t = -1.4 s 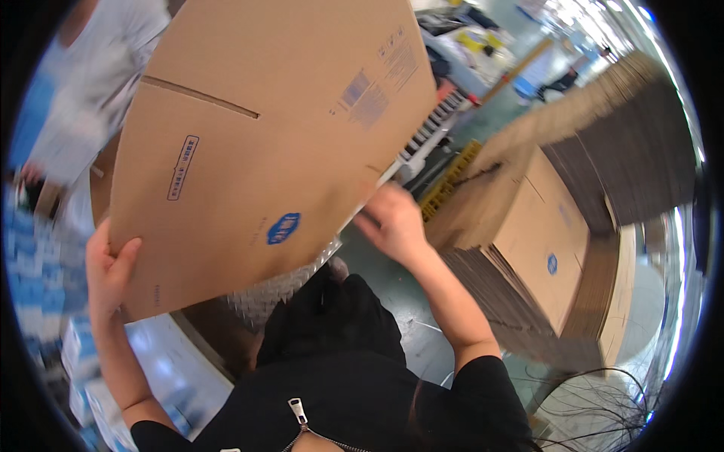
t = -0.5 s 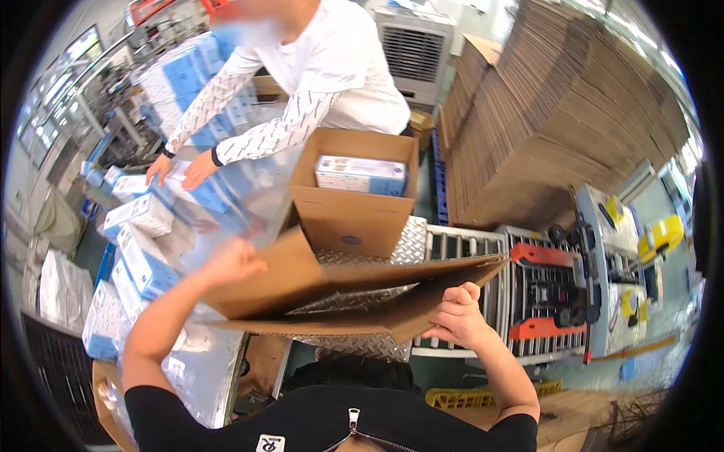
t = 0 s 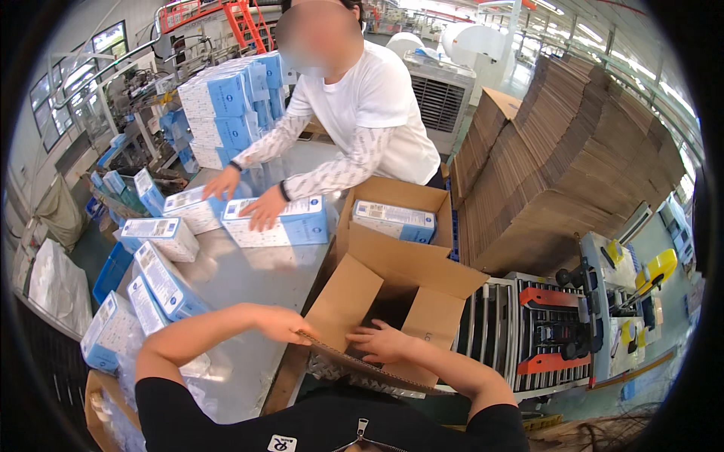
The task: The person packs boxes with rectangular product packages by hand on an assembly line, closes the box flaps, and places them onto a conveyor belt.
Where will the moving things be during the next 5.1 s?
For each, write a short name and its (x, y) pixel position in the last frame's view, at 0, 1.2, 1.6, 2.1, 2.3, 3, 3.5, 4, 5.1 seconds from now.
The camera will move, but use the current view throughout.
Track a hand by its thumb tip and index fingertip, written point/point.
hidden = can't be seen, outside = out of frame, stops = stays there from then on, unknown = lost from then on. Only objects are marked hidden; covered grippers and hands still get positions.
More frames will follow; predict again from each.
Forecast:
brown cardboard carton: (390, 311) (419, 342) (386, 329) (377, 336) stops
blue and white tissue pack: (148, 192) (148, 192) (148, 192) (198, 215) (210, 256) (442, 270) (497, 327) (440, 296) hidden
blue and white tissue pack: (170, 282) (170, 282) (170, 282) (170, 282) (170, 282) (245, 273) (375, 297) (342, 341) (333, 349)
blue and white tissue pack: (149, 311) (149, 311) (149, 311) (149, 311) (149, 311) (149, 311) (149, 311) (149, 311) (165, 321)
left hand: (308, 349)/(327, 328) (409, 360)/(410, 334) (336, 317)/(323, 319) (267, 269)/(263, 259) (208, 274)/(218, 259) (220, 317)/(240, 289) (314, 320)/(328, 284) (360, 333)/(375, 317) (173, 314)/(145, 304)
right hand: (368, 353)/(353, 340) (471, 363)/(486, 333) (449, 351)/(449, 339) (377, 285)/(363, 257) (289, 271)/(258, 272) (503, 293)/(484, 284) (510, 341)/(488, 324) (471, 340)/(474, 328) (327, 326)/(322, 306)

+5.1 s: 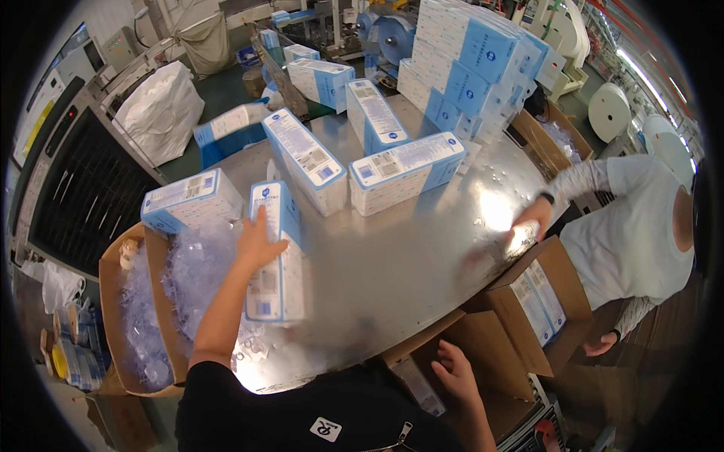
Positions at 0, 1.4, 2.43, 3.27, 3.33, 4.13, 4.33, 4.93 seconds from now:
blue and white tissue pack: (275, 251) outside (445, 361) hidden hidden (462, 367) stops
blue and white tissue pack: (305, 158) (526, 430) (415, 389) (415, 389) (415, 389) hidden hidden hidden
blue and white tissue pack: (407, 172) (407, 172) (415, 179) (436, 275) (438, 282) (550, 433) (447, 386) (447, 389)
blue and white tissue pack: (320, 81) (320, 81) (320, 81) (341, 209) (343, 218) (404, 398) (413, 412) (418, 407)
left hand: (287, 240)/(258, 206) (512, 418)/(537, 421) (425, 228)/(432, 188) (341, 234)/(340, 212) (332, 255)/(334, 225) (404, 409)/(427, 395) (407, 400)/(414, 389) (217, 270)/(231, 254)
right hand: (433, 366)/(443, 342) outside (431, 384)/(445, 364) (458, 282)/(465, 262) (465, 294)/(458, 278) outside/(525, 445) (459, 431)/(475, 404) (442, 401)/(457, 372)

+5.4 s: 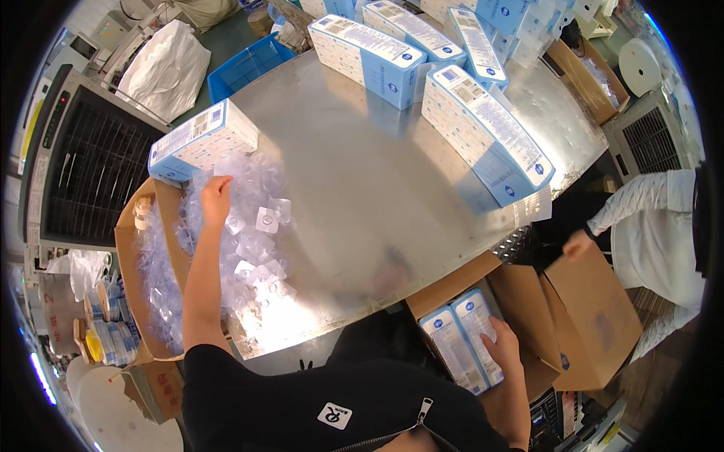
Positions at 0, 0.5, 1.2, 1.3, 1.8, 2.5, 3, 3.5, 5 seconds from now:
brown cardboard carton: (484, 333) (484, 333) (484, 333) (484, 333) (484, 333) (484, 333) (484, 333) (484, 333) (491, 356)
blue and white tissue pack: hidden hidden (390, 41) (390, 41) (390, 41) (405, 89) (405, 191) (536, 383) (524, 355)
small clear plastic hooks: (223, 181) (283, 206) (451, 317) (460, 325) hidden hidden hidden hidden hidden
left hand: (230, 188)/(233, 177) (299, 218)/(297, 207) (444, 314)/(441, 314) (462, 318)/(458, 320) (444, 333)/(467, 322) (442, 95)/(433, 85) (408, 213)/(433, 156) (503, 368)/(553, 353) (500, 345)/(516, 342)
right hand: (483, 334)/(490, 319) (418, 293)/(422, 290) (448, 345)/(451, 326) (462, 350)/(466, 334) (460, 275)/(462, 274) (460, 287)/(461, 279) (446, 276)/(453, 264) (451, 346)/(480, 314) (477, 389)/(508, 385)

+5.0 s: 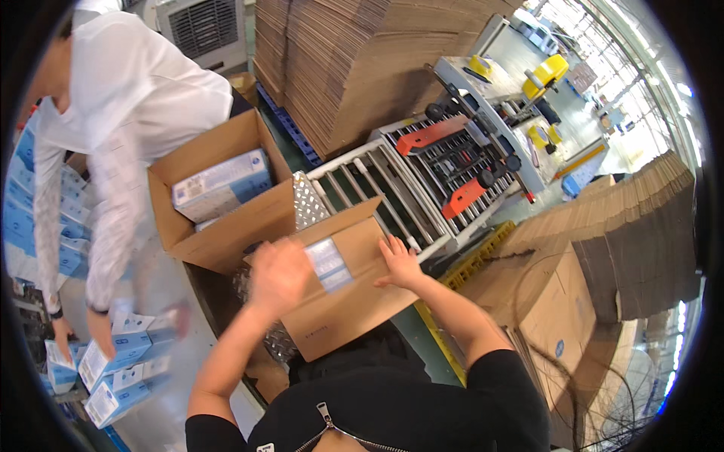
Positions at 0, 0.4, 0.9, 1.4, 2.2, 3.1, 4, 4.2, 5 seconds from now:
brown cardboard carton: (337, 280) (328, 276) (422, 172) (442, 158) hidden hidden hidden hidden hidden
brown cardboard carton: (560, 322) (560, 322) (560, 322) (560, 322) (421, 243) (298, 329) (363, 265) (334, 303) (306, 288)
left hand: (308, 293)/(307, 272) (282, 302)/(262, 294) (394, 179)/(370, 170) (429, 177)/(418, 166) (287, 298)/(291, 275) (256, 360)/(224, 337) (292, 323)/(285, 314) (359, 346)/(345, 310) (294, 345)/(284, 343)
right hand: (378, 288)/(381, 247) (367, 244)/(383, 225) (436, 158)/(440, 145) (495, 346)/(526, 334) (436, 303)/(444, 277) (329, 353)/(345, 334) (439, 215)/(422, 220) (418, 237)/(402, 239) (389, 250)/(372, 234)

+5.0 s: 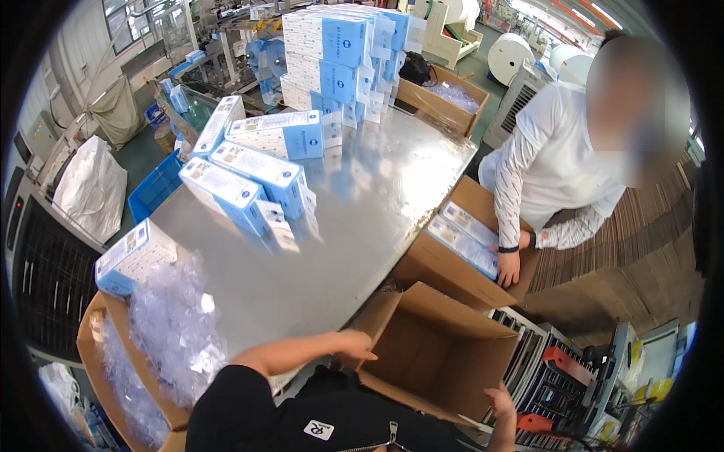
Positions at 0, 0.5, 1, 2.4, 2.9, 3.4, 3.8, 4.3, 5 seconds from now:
brown cardboard carton: (436, 350) (419, 348) stops
blue and white tissue pack: (262, 175) (305, 230) (317, 307) (408, 349) hidden hidden hidden hidden hidden
blue and white tissue pack: (224, 198) (224, 198) (271, 264) (393, 376) (393, 376) (393, 376) (393, 376) hidden hidden
blue and white tissue pack: (277, 133) (277, 133) (277, 133) (277, 146) (297, 203) (359, 266) (547, 352) (470, 336) (413, 339)
blue and white tissue pack: (218, 127) (218, 127) (218, 127) (218, 127) (218, 127) (235, 193) (415, 310) (406, 348) (397, 381)
left hand: (370, 362)/(362, 352) (303, 253)/(321, 220) (268, 282)/(273, 233) (268, 167)/(260, 136) (274, 179)/(273, 147) (238, 213)/(250, 183) (340, 329)/(361, 284) (410, 356)/(416, 338) (190, 287)/(187, 278)
right hand: (487, 389)/(489, 371) (449, 320)/(457, 287) (337, 311)/(311, 303) (385, 357)/(380, 340) (310, 231)/(330, 187) (386, 280)/(381, 271) (544, 388)/(540, 364) (470, 391)/(493, 361) (416, 351)/(421, 333)

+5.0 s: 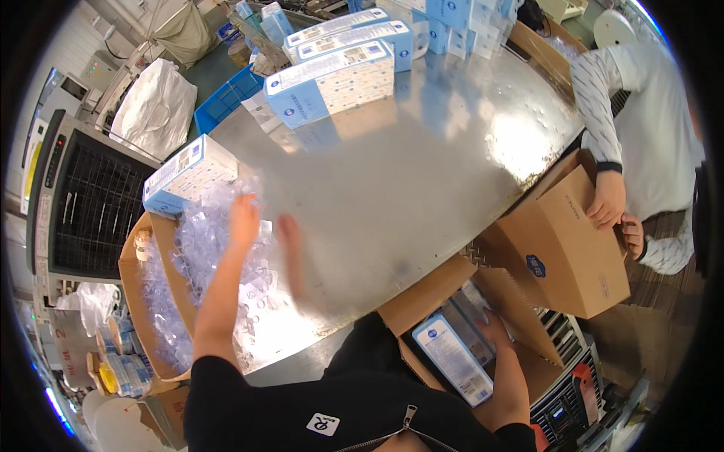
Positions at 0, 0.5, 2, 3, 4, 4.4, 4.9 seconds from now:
blue and white tissue pack: hidden hidden (355, 42) (379, 75) (570, 362) (534, 427) (477, 340)
blue and white tissue pack: hidden hidden hidden (306, 66) (378, 198) (494, 348) (509, 321)
small clear plastic hooks: (249, 192) (293, 208) (447, 316) hidden hidden hidden hidden
left hand: (255, 207)/(253, 197) (291, 199)/(284, 197) (318, 109)/(316, 89) (371, 105)/(368, 102) (333, 213)/(359, 185) (471, 352)/(505, 349) (445, 333)/(462, 335)
right hand: (473, 325)/(484, 307) (457, 319)/(460, 303) (447, 321)/(448, 321) (395, 111)/(423, 75) (555, 402)/(568, 357) (523, 447)/(534, 425) (499, 367)/(517, 343)

